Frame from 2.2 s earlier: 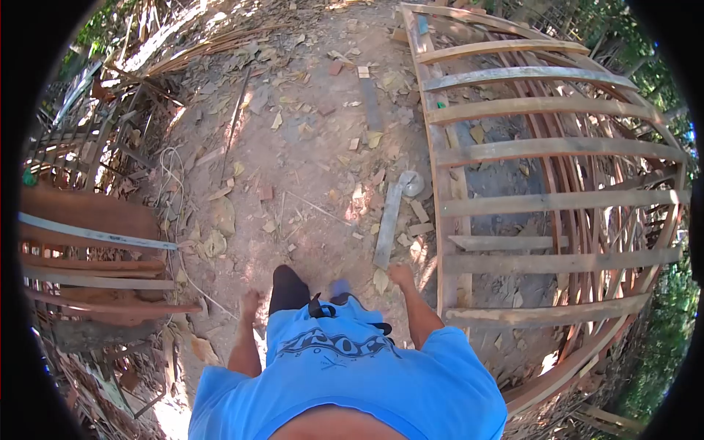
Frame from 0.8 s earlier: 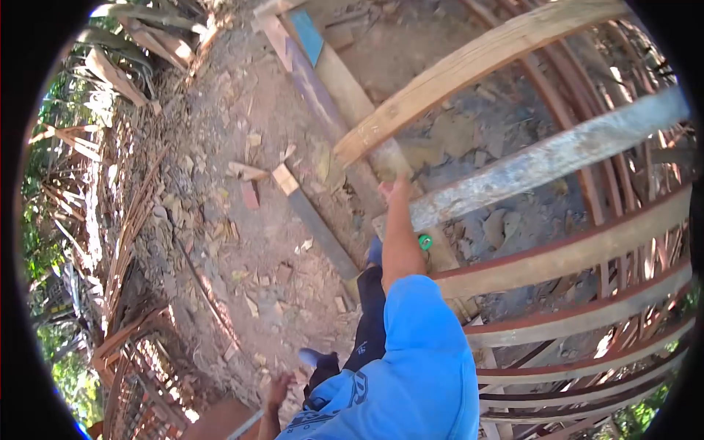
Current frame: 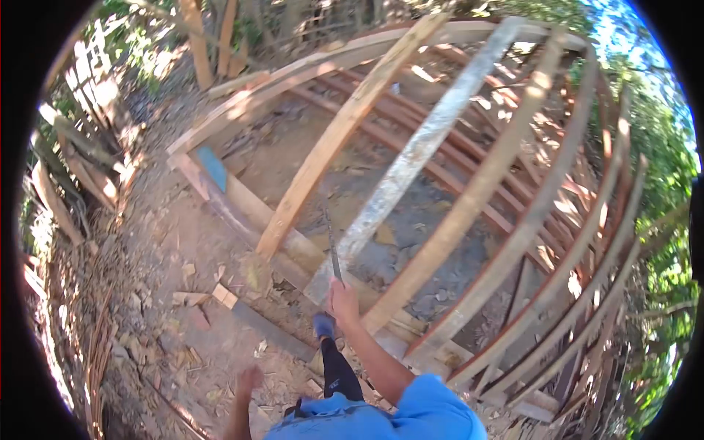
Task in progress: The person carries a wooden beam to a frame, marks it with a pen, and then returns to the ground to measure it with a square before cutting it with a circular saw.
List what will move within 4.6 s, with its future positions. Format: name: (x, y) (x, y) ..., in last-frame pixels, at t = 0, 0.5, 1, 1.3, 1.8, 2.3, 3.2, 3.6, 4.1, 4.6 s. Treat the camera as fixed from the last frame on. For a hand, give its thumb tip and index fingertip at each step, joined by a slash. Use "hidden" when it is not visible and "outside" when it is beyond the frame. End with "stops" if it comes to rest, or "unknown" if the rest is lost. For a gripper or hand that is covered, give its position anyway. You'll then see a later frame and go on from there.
dark metal pry bar: (334, 255) outside outside outside outside outside (484, 432) (483, 431) (489, 429) (491, 426)
long grey-brown wooden beam: (585, 299) (585, 299) (585, 299) (585, 299) (585, 299) (585, 299) (585, 299) (585, 299) (585, 299) (536, 362)
left hand: (255, 368)/(259, 369) (293, 406)/(308, 411) outside outside outside outside (491, 418)/(481, 418) (491, 419)/(481, 418) (536, 383)/(532, 378) (545, 361)/(546, 354)
right hand: (333, 279)/(330, 289) outside outside outside outside outside outside outside outside outside

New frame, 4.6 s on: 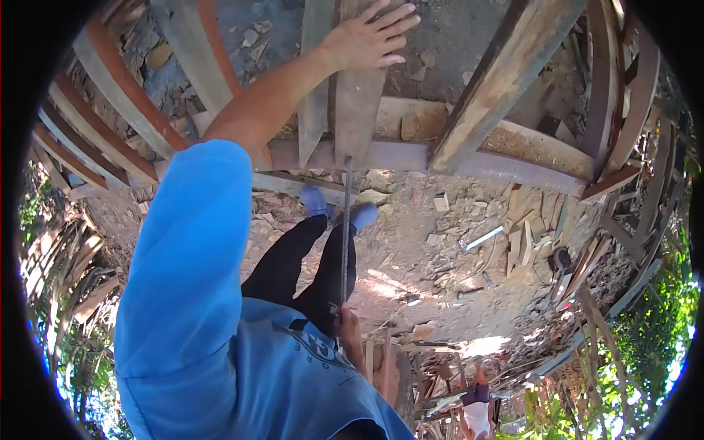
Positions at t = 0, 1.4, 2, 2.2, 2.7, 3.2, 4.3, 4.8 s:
dark metal pry bar: (345, 236) (334, 221) (359, 218) (385, 202) (409, 92) (419, 85) (425, 106) (425, 106)
long grey-brown wooden beam: (362, 71) (383, 2) (373, 26) (367, 47) (377, 8) hidden hidden (372, 3)
left hand: (400, 59)/(396, 38) (400, 57)/(395, 40) (396, 56)/(394, 38) (398, 55)/(393, 37) (398, 56)/(396, 38) (402, 61)/(412, 37) (347, 44)/(342, 52) (347, 36)/(342, 46)
right hand: (346, 305)/(333, 314) (332, 313)/(327, 324) (340, 312)/(333, 328) (362, 297)/(354, 309) (410, 115)/(413, 118) (415, 113)/(416, 116) unknown

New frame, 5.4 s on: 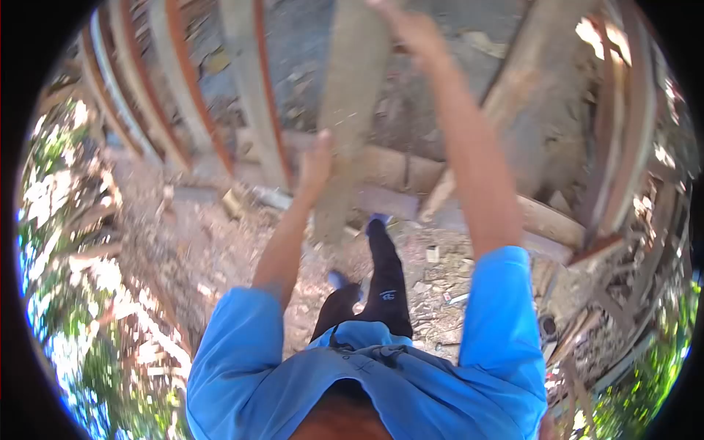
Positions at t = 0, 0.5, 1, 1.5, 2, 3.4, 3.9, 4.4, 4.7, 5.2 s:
long grey-brown wooden beam: (354, 77) (338, 66) outside outside outside (404, 312) (451, 329) (492, 325) (508, 328) (520, 339)
left hand: (325, 142)/(323, 142) (315, 137)/(308, 124) (283, 175)/(285, 178) (298, 230)/(278, 211) (249, 285)/(244, 269) (260, 386)/(259, 376) (314, 393)/(309, 377) (331, 364)/(323, 351) (321, 340)/(313, 330) (346, 378)/(336, 362)
right hand: outside/(382, 12) (413, 108)/(422, 110) unknown

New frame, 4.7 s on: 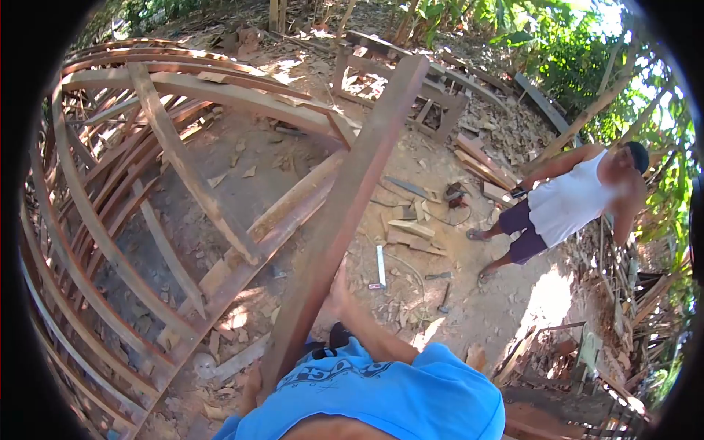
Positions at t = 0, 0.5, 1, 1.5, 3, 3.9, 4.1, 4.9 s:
long grey-brown wooden beam: (343, 214) (370, 201) (386, 252) (387, 284) (369, 285) stops
left hand: (255, 360)/(256, 368) (272, 348)/(273, 358) (321, 330)/(314, 338) (333, 316)/(331, 325) (329, 386)/(327, 383) (462, 319)/(455, 321) (463, 305)/(457, 306) (466, 293)/(463, 304)
right hand: (346, 258)/(312, 259) (380, 232)/(354, 236) (393, 238)/(385, 244) (396, 260)/(389, 264) (449, 357)/(448, 360) (484, 319)/(481, 323) (480, 316)/(477, 318) (489, 272)/(498, 274)

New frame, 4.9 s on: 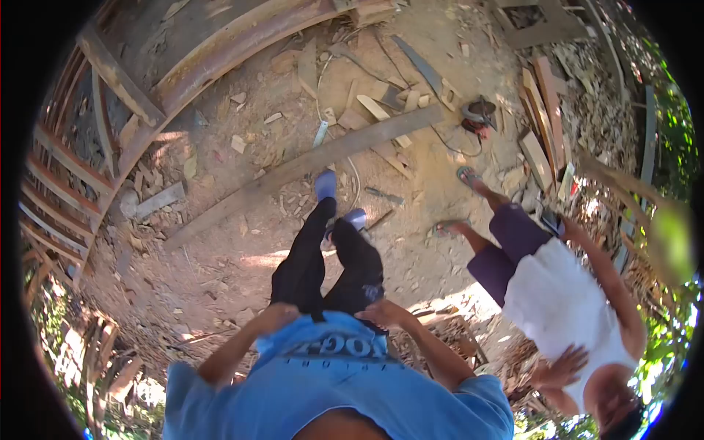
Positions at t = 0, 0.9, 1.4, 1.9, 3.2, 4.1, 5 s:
long grey-brown wooden beam: (308, 164) (308, 164) (308, 164) (315, 162) (337, 138) (339, 133) (353, 136)
dark-handled chisel: (384, 195) (380, 198) (352, 181) (341, 136) (297, 121) stops
left hand: (300, 313)/(294, 316) (352, 221)/(346, 224) (357, 286)/(358, 288) (292, 169)/(287, 175) (292, 163)/(280, 165) (307, 148)/(297, 152) (323, 157)/(311, 164)
right hand: (359, 309)/(373, 318) (378, 192)/(376, 195) (344, 179)/(347, 174) (346, 155)/(351, 150) (410, 145)/(409, 145) (426, 117)/(421, 116) (428, 105)/(422, 106)

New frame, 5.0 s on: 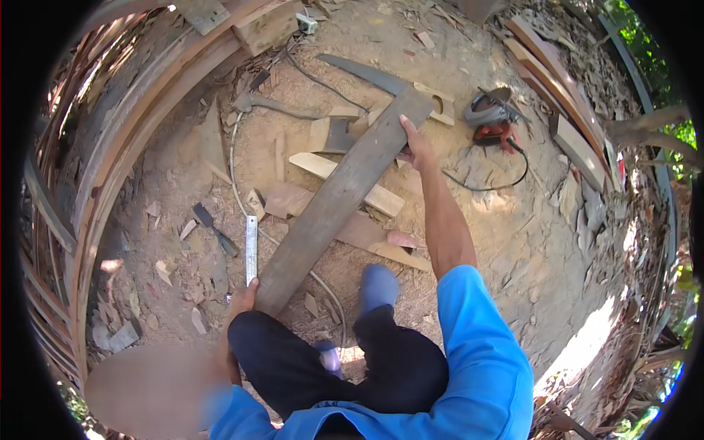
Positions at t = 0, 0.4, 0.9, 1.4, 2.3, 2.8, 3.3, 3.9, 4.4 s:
long grey-brown wooden beam: (317, 228) (307, 253) (299, 269) (301, 269) (337, 209) stops
small pale wood offcut: (377, 114) (377, 114) (377, 114) (377, 114) (377, 114) (370, 104) (338, 83) (304, 63) (304, 63)
small tan wood block: (396, 118) (396, 118) (396, 118) (396, 118) (396, 118) (396, 118) (419, 146) (451, 62) (429, 61)
left hand: (253, 278)/(247, 293) (255, 277)/(253, 291) (227, 304)/(227, 302) (223, 312)/(228, 321) (212, 243)/(216, 247) (375, 111)/(379, 98) (318, 73)/(313, 74) (275, 175)/(275, 178) (354, 136)/(351, 135)
right hand: (402, 117)/(397, 129) (404, 137)/(403, 125) (331, 224)/(332, 226) (329, 255)/(327, 263) (468, 178)/(468, 180) (473, 140)/(477, 136) (406, 135)/(403, 131) (459, 103)/(461, 106) (480, 140)/(483, 134)

